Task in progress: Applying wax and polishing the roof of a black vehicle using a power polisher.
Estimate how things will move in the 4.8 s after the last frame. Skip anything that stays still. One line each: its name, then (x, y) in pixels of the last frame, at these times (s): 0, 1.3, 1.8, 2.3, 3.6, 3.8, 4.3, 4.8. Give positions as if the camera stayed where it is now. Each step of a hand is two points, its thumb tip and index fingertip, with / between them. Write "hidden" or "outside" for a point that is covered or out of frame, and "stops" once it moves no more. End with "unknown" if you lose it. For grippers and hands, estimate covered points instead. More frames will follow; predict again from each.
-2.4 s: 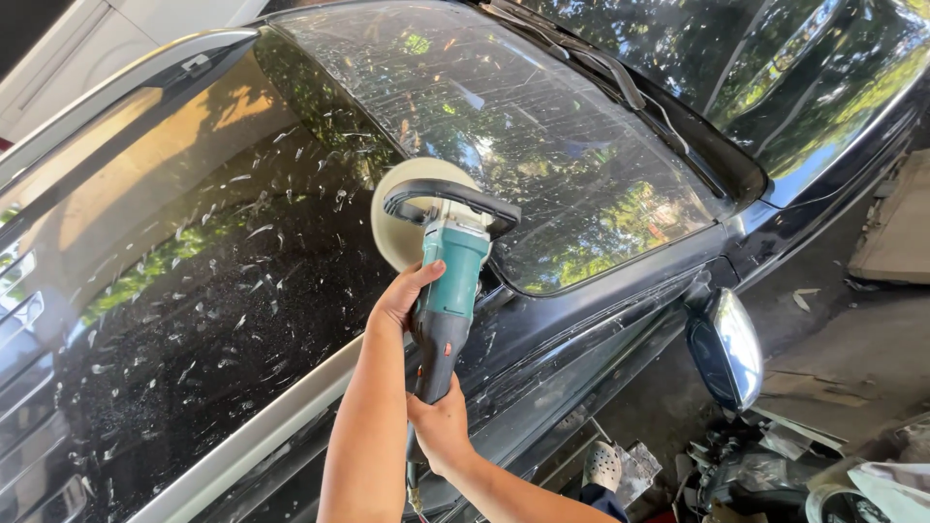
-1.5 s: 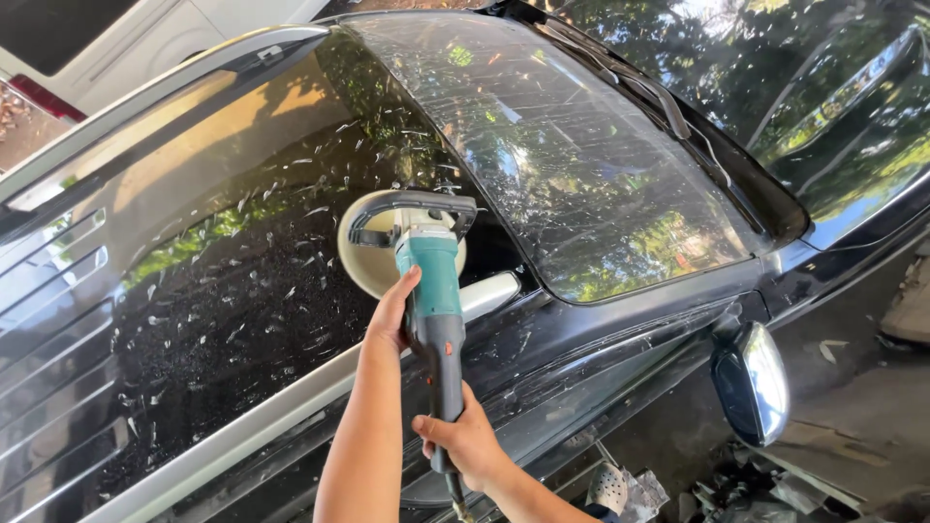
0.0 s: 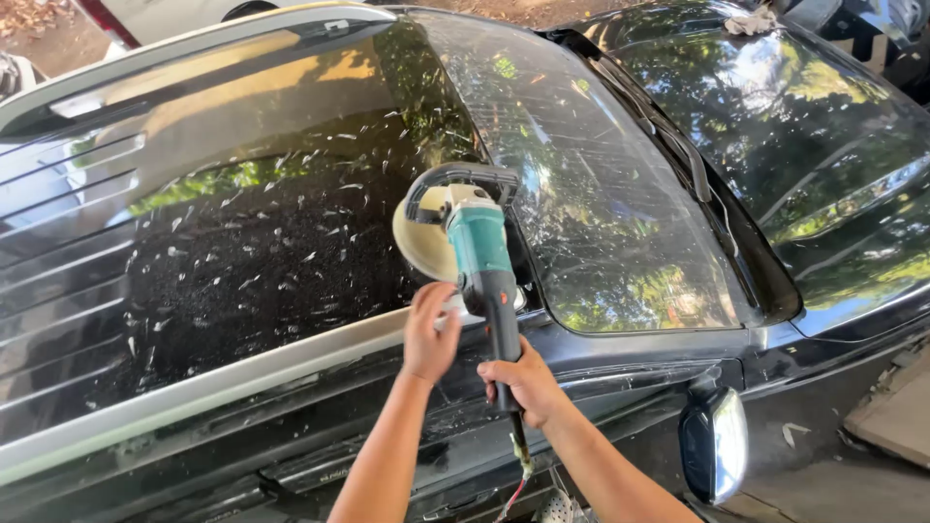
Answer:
teal and gray power polisher: (481, 259) (481, 262) (505, 251) (443, 254) (505, 256) (510, 233) (505, 184) (501, 138)
left hand: (454, 310)/(452, 287) (485, 329)/(506, 297) (426, 340)/(402, 302) (425, 348)/(396, 323) (442, 333)/(408, 315) (443, 319)/(407, 313) (444, 322)/(408, 321) (450, 324)/(414, 324)
right hand: (483, 369)/(489, 336) (484, 367)/(492, 347) (500, 352)/(507, 324) (456, 364)/(461, 332) (527, 369)/(528, 341) (536, 339)/(534, 313) (538, 272)/(532, 252) (532, 208)/(527, 199)

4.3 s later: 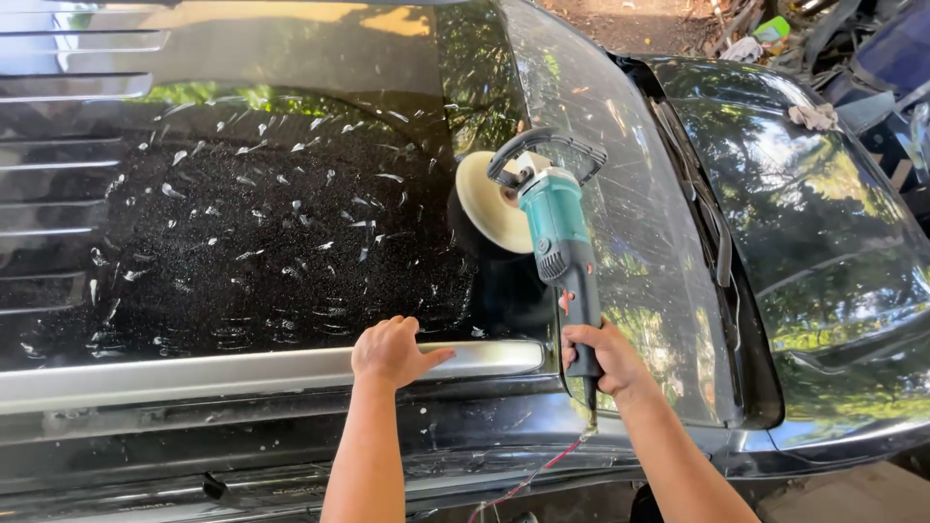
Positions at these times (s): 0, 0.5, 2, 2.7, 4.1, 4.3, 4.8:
teal and gray power polisher: (557, 227) (562, 173) (535, 219) (556, 285) (557, 317) (570, 341) (572, 331)
left hand: (454, 356)/(412, 340) (460, 359)/(417, 345) (428, 356)/(386, 343) (438, 346)/(399, 340) (564, 334)/(586, 342) (594, 360)/(590, 361) (589, 355)/(591, 353)
right hand: (567, 332)/(562, 304) (575, 258)/(568, 244) (554, 331)/(546, 302) (603, 417)/(588, 393) (625, 450)/(617, 448) (644, 481)/(624, 475) (633, 470)/(633, 483)

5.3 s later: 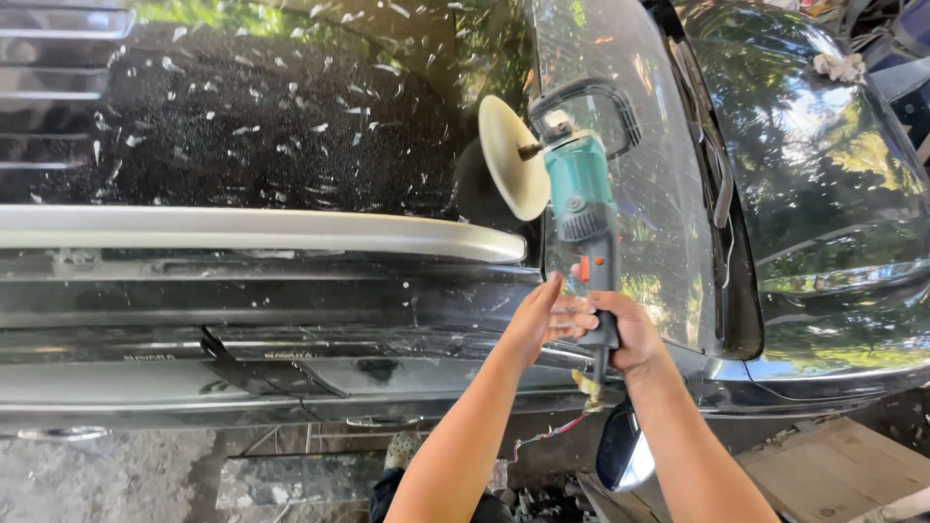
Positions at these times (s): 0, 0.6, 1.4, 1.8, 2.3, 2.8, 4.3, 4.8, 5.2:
teal and gray power polisher: (580, 192) (445, 217) (546, 226) (541, 229) (447, 234) (361, 241) (500, 245) (346, 261) (349, 247)
left hand: (554, 273)/(574, 284) (450, 301)/(448, 299) (510, 305)/(501, 295) (501, 309)/(493, 295) (418, 330)/(415, 313) (350, 347)/(350, 323) (481, 342)/(472, 325) (350, 369)/(346, 352) (371, 347)/(367, 341)
right hand: (596, 296)/(577, 274) (408, 337)/(415, 321) (465, 303)/(480, 293) (458, 304)/(472, 296) (364, 336)/(382, 321) (283, 372)/(307, 349) (426, 345)/(439, 333) (279, 400)/(304, 375) (309, 391)/(330, 360)

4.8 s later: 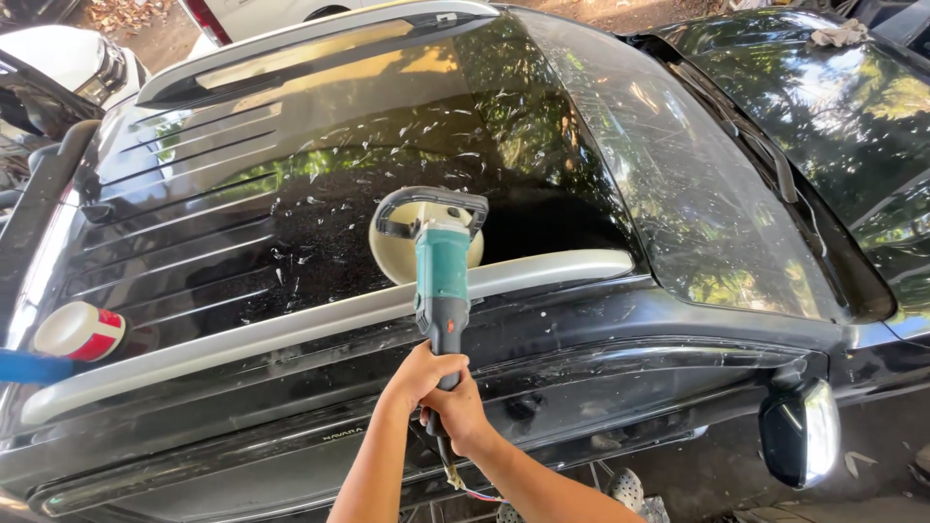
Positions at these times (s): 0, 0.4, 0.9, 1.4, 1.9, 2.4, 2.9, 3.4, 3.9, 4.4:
teal and gray power polisher: (442, 275) (442, 261) (534, 212) (586, 181) (575, 176) (506, 186) (465, 188) (493, 166) (525, 152) (537, 150)
left hand: (464, 360)/(459, 353) (477, 337)/(473, 338) (561, 281)/(555, 290) (496, 262)/(468, 245) (409, 245)/(391, 254) (405, 242)/(413, 259) (406, 241)/(411, 255) (403, 239)/(411, 252) (398, 240)/(405, 254) (395, 242)/(404, 254)
right hand: (416, 390)/(431, 371) (436, 375)/(448, 354) (523, 312)/(531, 296) (570, 270)/(577, 251) (562, 265)/(567, 247) (505, 283)/(512, 263) (480, 286)/(483, 266) (502, 261)/(506, 245) (531, 239)/(532, 242) (541, 239)/(543, 240)

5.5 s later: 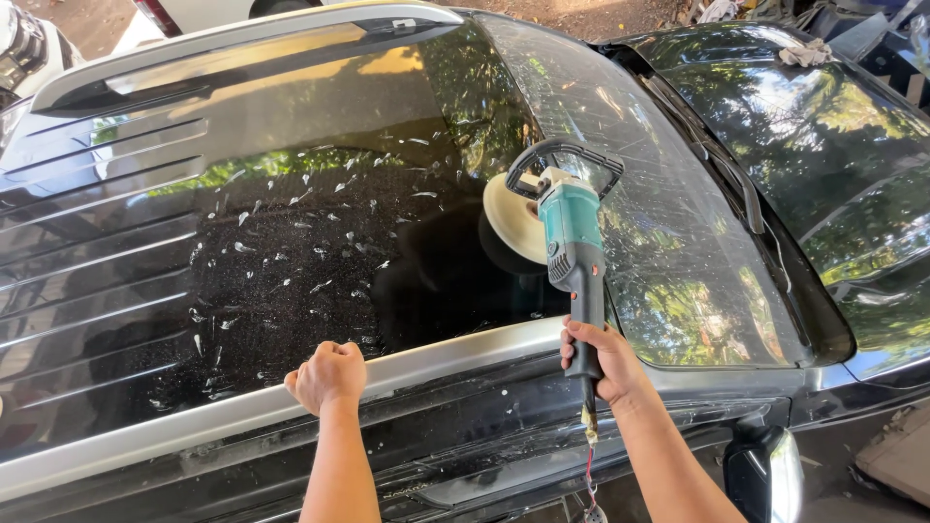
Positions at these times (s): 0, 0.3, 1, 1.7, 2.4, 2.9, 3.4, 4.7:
teal and gray power polisher: (571, 227) (547, 228) (417, 256) (452, 245) (547, 200) (579, 192) (559, 150) (398, 215)
right hand: (571, 325)/(567, 321) (547, 329)/(544, 325) (449, 375)/(449, 362) (478, 359)/(477, 345) (556, 296)/(551, 291) (607, 278)/(597, 277) (581, 220)/(573, 223) (429, 319)/(428, 311)

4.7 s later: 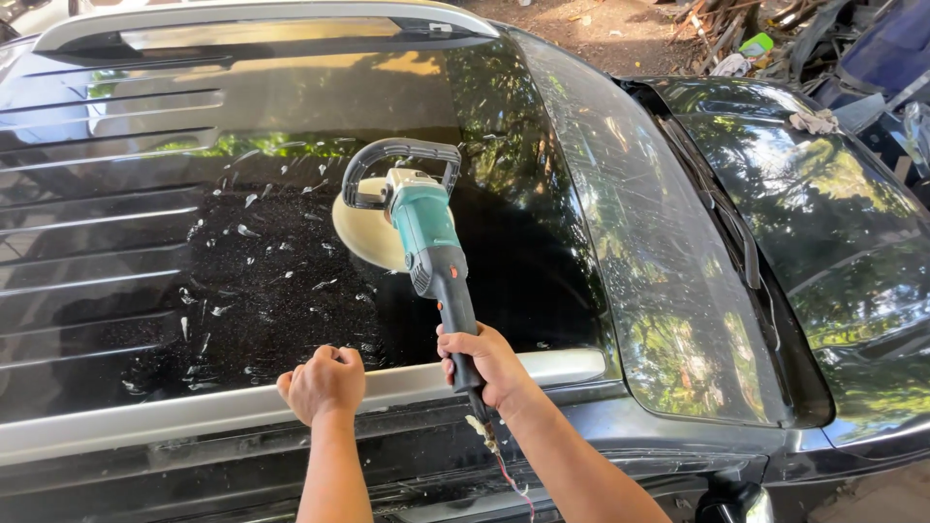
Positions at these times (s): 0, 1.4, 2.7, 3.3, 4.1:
teal and gray power polisher: (426, 228) (558, 169) (476, 158) (560, 146) (475, 135)
right hand: (444, 340)/(442, 330) (548, 234)/(547, 238) (482, 239)/(481, 240) (560, 204)/(558, 208) (481, 205)/(478, 208)

